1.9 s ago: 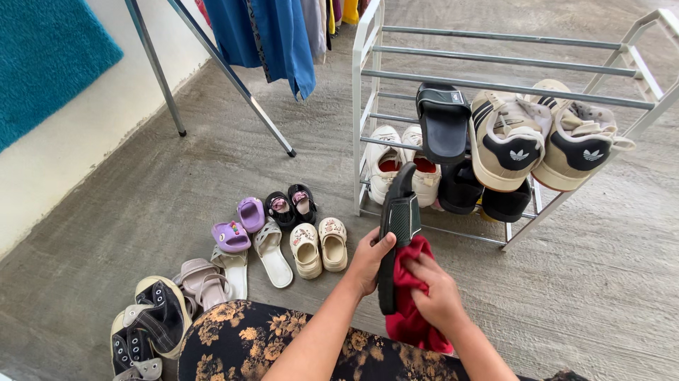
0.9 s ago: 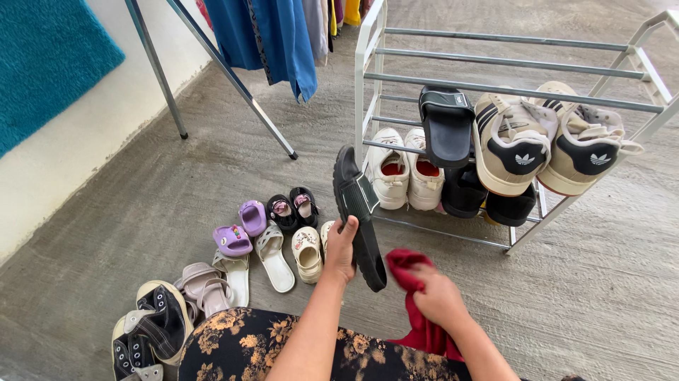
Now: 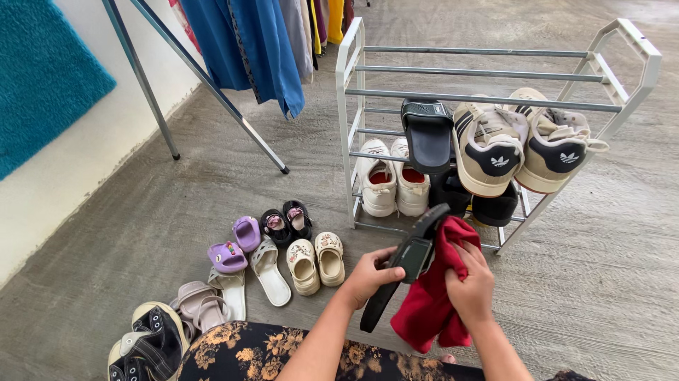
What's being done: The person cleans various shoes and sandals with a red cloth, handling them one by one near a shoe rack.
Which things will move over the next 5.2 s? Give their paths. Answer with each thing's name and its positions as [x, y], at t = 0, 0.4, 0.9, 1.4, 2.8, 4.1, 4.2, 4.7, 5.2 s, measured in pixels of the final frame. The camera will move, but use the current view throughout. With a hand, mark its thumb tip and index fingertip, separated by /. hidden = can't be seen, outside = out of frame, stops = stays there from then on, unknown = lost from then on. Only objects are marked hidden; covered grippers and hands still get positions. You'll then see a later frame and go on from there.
black slide sandal: [405, 265] [418, 274] [415, 269] [403, 253] [364, 240] [371, 237] [346, 230] [352, 237] [384, 260]
red cloth: [435, 288] [453, 292] [461, 280] [444, 250] [415, 315] [403, 307] [406, 309] [393, 306] [404, 302]
left hand: [403, 274]/[404, 250] [407, 294]/[412, 254] [410, 289]/[408, 251] [403, 266]/[408, 246] [358, 232]/[368, 237] [362, 237]/[369, 236] [333, 224]/[346, 229] [343, 228]/[355, 237] [371, 238]/[393, 249]
right hand: [449, 269]/[449, 243] [474, 256]/[472, 241] [473, 263]/[473, 243] [438, 274]/[438, 251] [414, 298]/[404, 271] [406, 307]/[389, 278] [405, 304]/[390, 275] [398, 311]/[382, 284] [406, 284]/[396, 257]

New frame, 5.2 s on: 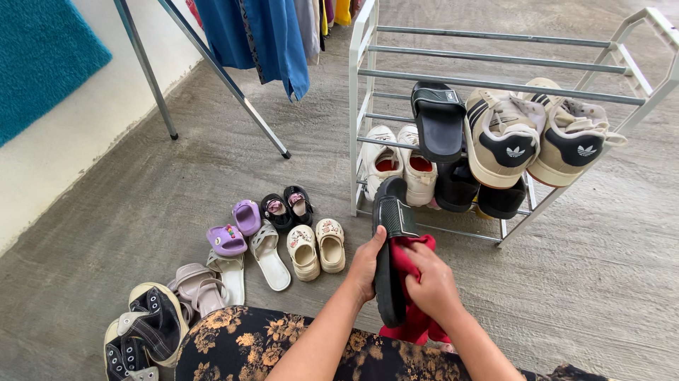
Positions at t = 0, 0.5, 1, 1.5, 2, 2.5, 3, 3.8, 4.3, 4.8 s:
black slide sandal: [390, 249] [367, 230] [404, 258] [405, 248] [406, 260] [426, 258] [428, 251] [399, 241] [408, 250] [375, 228]
red cloth: [410, 291] [430, 295] [429, 248] [440, 256] [456, 231] [468, 254] [486, 259] [446, 284] [459, 273] [421, 286]
left hand: [378, 226]/[399, 238] [345, 214]/[368, 221] [409, 254]/[415, 247] [408, 248]/[412, 237] [422, 263]/[410, 236] [429, 281]/[415, 241] [426, 265]/[424, 233] [385, 236]/[399, 236] [368, 221]/[423, 237] [352, 214]/[385, 214]
right hand: [412, 274]/[403, 246] [425, 278]/[414, 250] [422, 231]/[433, 215] [446, 259]/[449, 237] [458, 265]/[453, 243] [483, 244]/[485, 226] [492, 269]/[498, 250] [456, 253]/[462, 228] [476, 242]/[490, 216] [423, 266]/[413, 236]

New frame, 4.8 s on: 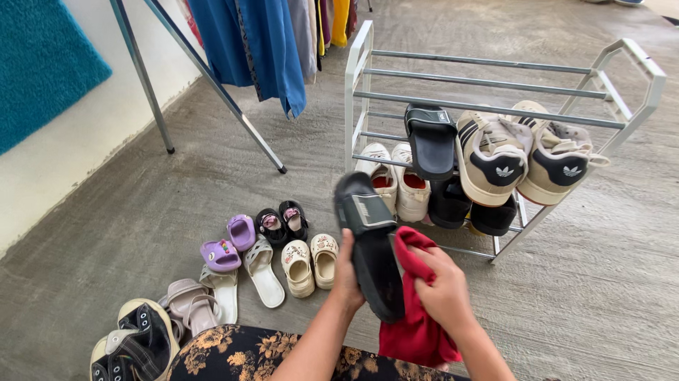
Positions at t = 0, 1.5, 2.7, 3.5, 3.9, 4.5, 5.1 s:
black slide sandal: [370, 246] [313, 236] [347, 237] [369, 248] [396, 266] [396, 274] [407, 283]
red cloth: [416, 304] [404, 305] [401, 315] [409, 318] [446, 267] [439, 292] [471, 255]
left hand: [347, 231]/[380, 231] [299, 225]/[309, 227] [304, 230]/[347, 220] [343, 222]/[377, 227] [364, 232]/[402, 241] [363, 239]/[419, 250] [422, 291]/[407, 250]
right hand: [417, 283]/[407, 253] [409, 300]/[395, 266] [412, 297]/[417, 263] [418, 307]/[408, 280] [445, 273]/[455, 247] [446, 280]/[448, 253] [457, 276]/[447, 253]

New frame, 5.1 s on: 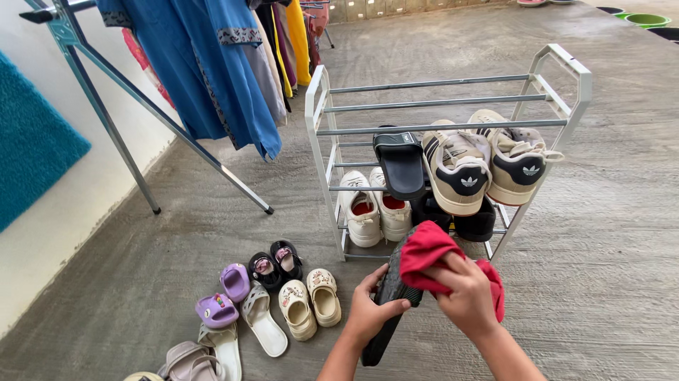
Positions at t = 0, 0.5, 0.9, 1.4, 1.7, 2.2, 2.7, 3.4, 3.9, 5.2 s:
black slide sandal: [392, 300] [400, 300] [406, 307] [400, 304] [368, 267] [326, 264] [227, 256] [223, 342] [191, 349] [184, 355]
red cloth: [443, 262] [452, 297] [446, 299] [441, 294] [432, 323] [392, 322] [360, 314] [299, 326] [298, 326] [466, 296]
left hand: [406, 306]/[388, 266] [404, 320]/[396, 279] [403, 315]/[409, 285] [387, 305]/[403, 297] [335, 275]/[377, 261] [301, 261]/[326, 245] [222, 242]/[242, 240] [229, 354]/[218, 350] [215, 366]/[185, 357] [401, 187]/[404, 186]
right hand: [435, 285]/[420, 264] [453, 289]/[447, 262] [461, 271]/[459, 243] [450, 265]/[451, 241] [439, 288]/[437, 259] [397, 316]/[372, 291] [355, 293]/[339, 272] [285, 314]/[268, 304] [285, 311]/[269, 302] [470, 266]/[462, 240]

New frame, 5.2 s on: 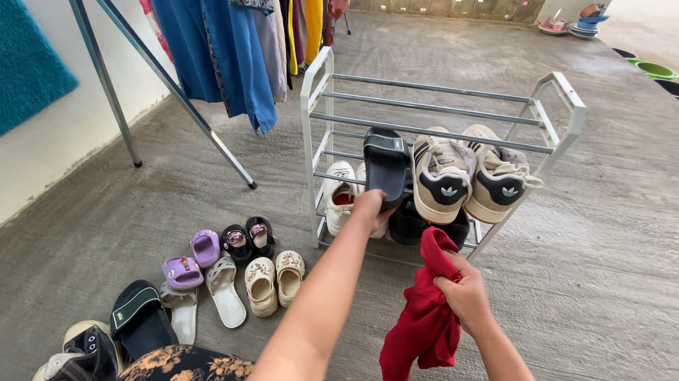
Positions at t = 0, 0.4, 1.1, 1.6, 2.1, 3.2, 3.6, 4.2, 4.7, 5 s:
black slide sandal: [386, 167] [352, 225] [355, 264] [353, 212] [327, 203] [344, 217] [359, 223] [340, 216] [326, 219] [342, 223]
red cloth: [426, 307] [387, 283] [391, 334] [337, 289] [337, 279] [354, 309] [375, 241] [368, 272] [354, 296] [345, 225]
left hand: [385, 191]/[388, 191] [331, 269]/[329, 257] [314, 304]/[307, 295] [329, 271]/[318, 262] [322, 270]/[312, 252] [333, 275]/[327, 253] [341, 290]/[341, 249] [325, 288]/[320, 246] [313, 279]/[309, 246] [320, 278]/[317, 239]
right hand: [435, 279]/[433, 253] [390, 287]/[386, 255] [392, 307]/[379, 294] [346, 302]/[334, 274] [340, 279]/[328, 248] [357, 294]/[338, 270] [375, 232]/[365, 194] [375, 232]/[352, 204] [351, 254]/[326, 241] [343, 221]/[319, 204]

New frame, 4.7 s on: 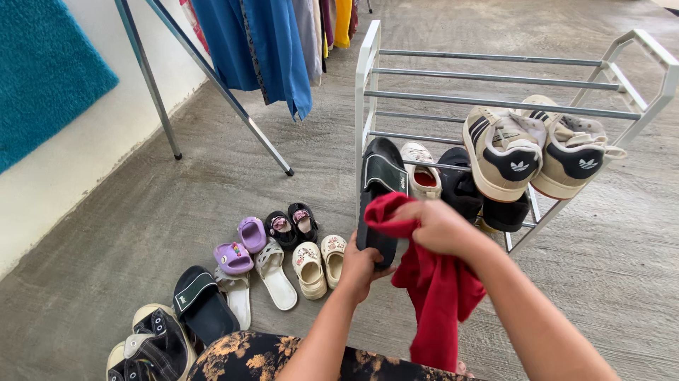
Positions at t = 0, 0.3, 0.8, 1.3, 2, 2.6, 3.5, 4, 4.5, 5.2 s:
black slide sandal: [382, 199] [397, 203] [409, 201] [398, 184] [363, 184] [331, 201] [375, 198] [401, 216] [385, 203] [346, 207]
red cloth: [430, 275] [417, 203] [441, 201] [392, 257] [451, 232] [403, 300] [397, 246] [438, 193] [408, 247] [418, 281]
left hand: [379, 259]/[370, 226] [386, 257]/[379, 218] [395, 261]/[389, 221] [394, 255]/[383, 217] [360, 230]/[355, 210] [326, 232]/[325, 217] [367, 244]/[362, 225] [381, 248]/[387, 222] [362, 242]/[376, 224] [341, 235]/[342, 218]
right hand: [423, 232]/[395, 219] [415, 199]/[389, 182] [441, 168]/[430, 142] [416, 220]/[418, 204] [452, 204]/[455, 170] [409, 287]/[379, 275] [384, 240]/[364, 221] [462, 183]/[445, 149] [410, 224]/[424, 192] [419, 247]/[391, 227]

